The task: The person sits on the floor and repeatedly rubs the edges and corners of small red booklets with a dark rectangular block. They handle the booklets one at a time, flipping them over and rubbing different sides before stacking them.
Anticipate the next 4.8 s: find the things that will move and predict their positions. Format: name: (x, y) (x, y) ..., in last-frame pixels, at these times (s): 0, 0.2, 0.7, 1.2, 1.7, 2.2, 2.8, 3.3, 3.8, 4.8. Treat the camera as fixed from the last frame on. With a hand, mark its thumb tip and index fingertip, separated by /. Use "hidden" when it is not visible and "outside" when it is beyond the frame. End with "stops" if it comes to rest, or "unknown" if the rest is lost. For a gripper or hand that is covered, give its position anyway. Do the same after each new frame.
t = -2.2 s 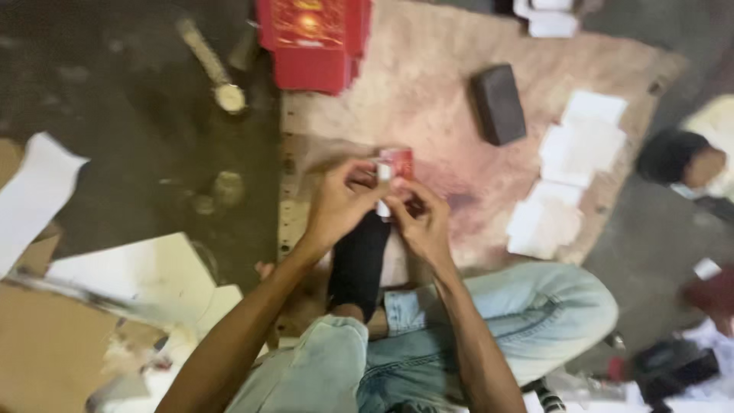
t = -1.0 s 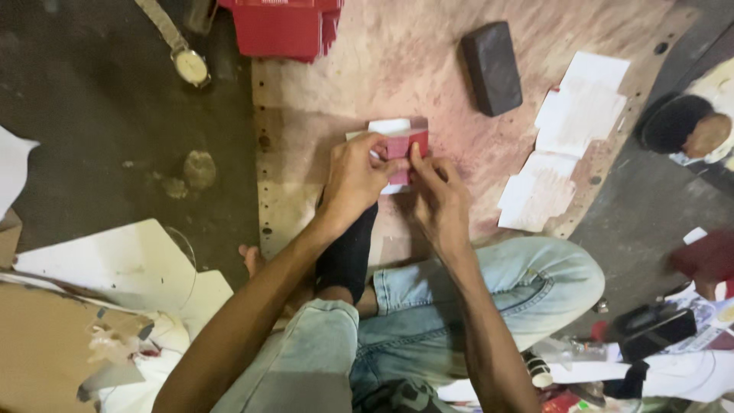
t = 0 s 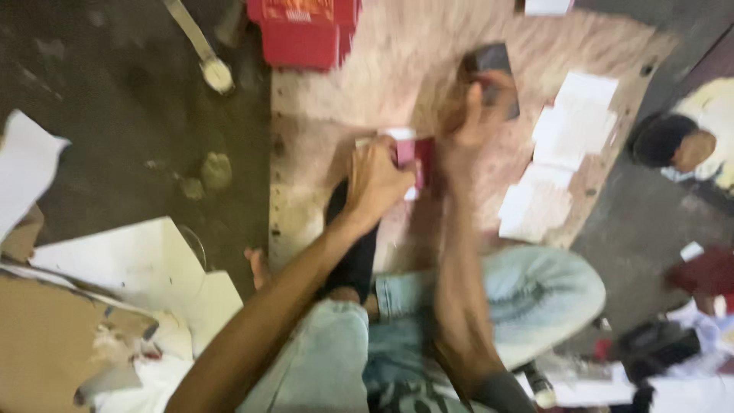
dark rectangular block: (493, 78) (493, 78) (493, 78) (493, 78) (493, 78) (481, 111) (458, 153) (442, 141) (495, 99) (498, 98)
left hand: (422, 162)/(403, 151) (425, 162)/(400, 152) (422, 168)/(403, 151) (385, 226)/(410, 176) (398, 231)/(419, 167) (403, 223)/(410, 171) (399, 219)/(400, 178) (388, 220)/(393, 175) (428, 192)/(390, 140) (310, 52)/(296, 34)
right hand: (505, 102)/(498, 80) (577, 206)/(591, 180) (472, 141)/(458, 143) (408, 174)/(423, 165) (521, 170)/(520, 154) (464, 99)/(500, 72) (453, 144)/(483, 125) (425, 148)/(449, 123) (465, 141)/(483, 119) (372, 23)/(379, 5)

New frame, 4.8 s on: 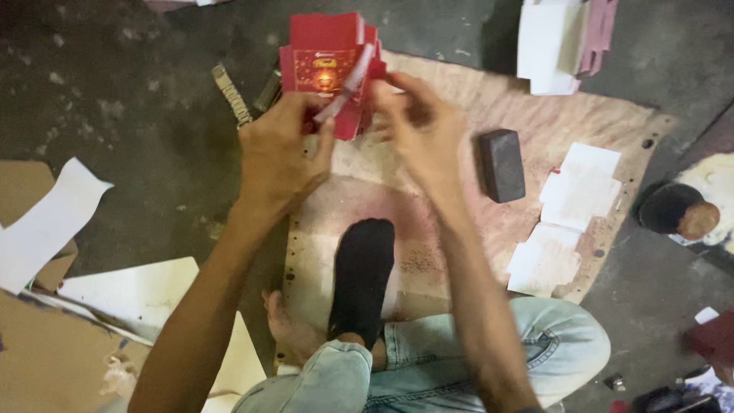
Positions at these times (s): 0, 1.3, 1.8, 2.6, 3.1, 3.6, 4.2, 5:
bunch of red and white box cards: (347, 89) (381, 244) (381, 248) (402, 218) stops
left hand: (334, 124)/(322, 108) (347, 257)/(370, 235) (345, 260)/(368, 242) (408, 231)/(400, 216) (406, 222)/(402, 207) (408, 266)/(440, 228) (408, 262)/(437, 227) (411, 307)/(431, 257)
right hand: (390, 101)/(397, 84) (405, 261)/(424, 217) (398, 282)/(421, 225) (418, 229)/(421, 229) (406, 238)/(415, 208) (438, 227)/(443, 200) (565, 288)/(581, 265) (477, 154)/(461, 161)

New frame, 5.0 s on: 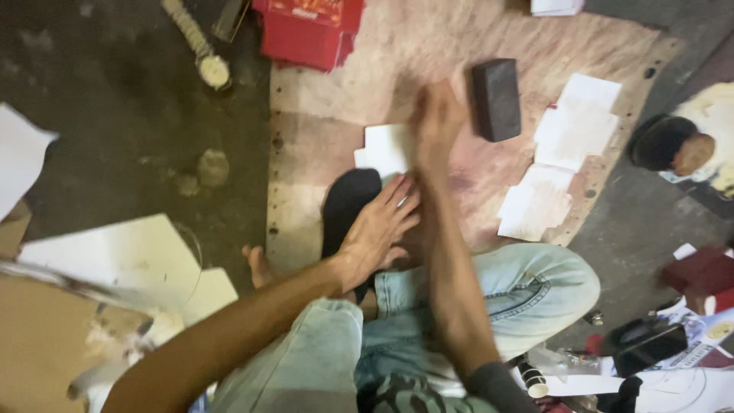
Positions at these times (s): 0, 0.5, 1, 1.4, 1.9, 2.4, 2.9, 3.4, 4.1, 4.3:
dark rectangular block: (495, 100) (495, 100) (495, 100) (495, 100) (429, 152) (447, 159) (415, 161) (498, 85) stops
bunch of red and white box cards: (390, 161) (397, 160) (405, 159) (397, 161) (394, 160) (397, 161) (397, 156) (408, 170) (410, 184) (372, 196)
left hand: (398, 255)/(418, 204) (410, 224)/(423, 184) (421, 206)/(440, 143) (412, 206)/(433, 137) (401, 209)/(393, 137) (395, 211)/(385, 135) (400, 207)/(365, 130) (418, 162)/(423, 139) (380, 190)/(376, 163) (335, 235)/(351, 200)
right hand: (470, 81)/(452, 92) (431, 155)/(437, 142) (421, 206)/(434, 166) (399, 108)/(446, 52) (433, 141)/(467, 116) (432, 149)/(459, 125) (410, 164)/(434, 136) (437, 170)/(456, 140) (438, 190)/(460, 162) (385, 225)/(431, 163)

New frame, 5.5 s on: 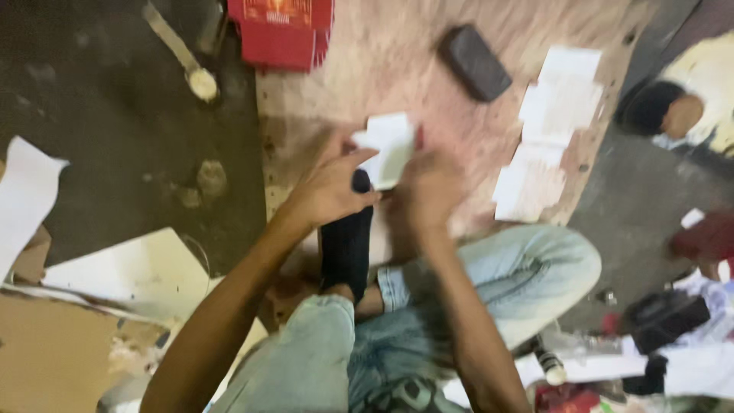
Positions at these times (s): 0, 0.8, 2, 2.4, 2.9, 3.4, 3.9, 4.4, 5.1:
dark rectangular block: (476, 63) (476, 63) (476, 63) (476, 63) (476, 63) (476, 63) (476, 63) (472, 54) (453, 130)
bunch of red and white box cards: (385, 150) (370, 155) (379, 149) (386, 150) (391, 153) (368, 153) (382, 151) (385, 148) (386, 147)
left hand: (379, 201)/(378, 158) (366, 168)/(364, 158) (402, 145)/(384, 110) (411, 149)/(388, 112) (411, 158)/(389, 125) (373, 218)/(408, 174) (391, 218)/(409, 163) (397, 214)/(405, 163) (391, 206)/(390, 164)
right hand: (422, 159)/(428, 151) (373, 182)/(378, 152) (481, 79)/(473, 79) (498, 120)/(482, 105) (438, 137)/(433, 145) (386, 173)/(401, 160) (457, 106)/(467, 93) (448, 59)/(503, 12) (439, 128)/(462, 104)

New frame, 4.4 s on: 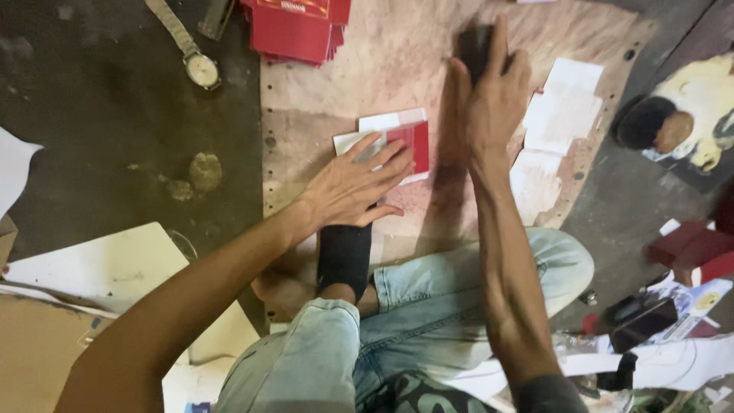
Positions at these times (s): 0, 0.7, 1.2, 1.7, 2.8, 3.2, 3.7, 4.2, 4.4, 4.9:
dark rectangular block: (482, 57) (457, 132) (446, 154) (473, 70) stops
bunch of red and white box cards: (387, 147) (388, 145) (387, 147) (384, 145) (366, 194) (372, 191) (388, 154) (374, 157) (365, 160) (387, 155)
left hand: (396, 214)/(405, 163) (390, 206)/(391, 163) (373, 198)/(374, 163) (424, 179)/(388, 120) (336, 208)/(368, 182) (335, 214)/(364, 183) (386, 201)/(390, 159) (368, 162)/(356, 148) (361, 173)/(368, 160) (401, 159)/(385, 156)
right hand: (456, 60)/(514, 17) (442, 130)/(466, 107) (425, 158)/(465, 131) (439, 143)/(453, 119) (389, 216)/(391, 142) (400, 203)/(415, 184) (426, 169)/(430, 163) (371, 176)/(373, 162) (370, 183)/(376, 155) (417, 185)/(412, 146)

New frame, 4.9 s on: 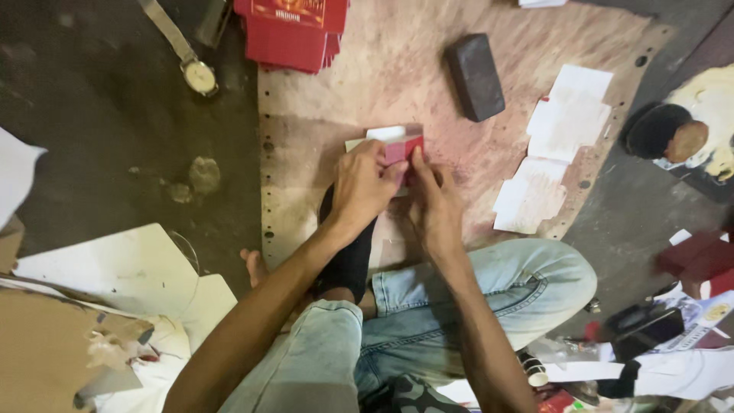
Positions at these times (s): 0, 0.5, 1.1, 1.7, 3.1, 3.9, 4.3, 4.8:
dark rectangular block: (475, 77) (475, 77) (475, 77) (475, 77) (471, 77) (418, 144) (419, 140) (457, 109)
left hand: (402, 163)/(386, 160) (406, 158)/(386, 144) (413, 154)/(392, 136) (395, 162)/(383, 141) (393, 217)/(400, 167) (383, 217)/(385, 170) (375, 217)/(378, 176) (390, 182)/(362, 139)
right hand: (417, 190)/(412, 151) (503, 125)/(509, 104) (515, 160)/(502, 140) (406, 169)/(413, 172) (455, 79)/(497, 45) (416, 147)/(443, 118) (415, 149)/(434, 124) (440, 133)/(463, 105)

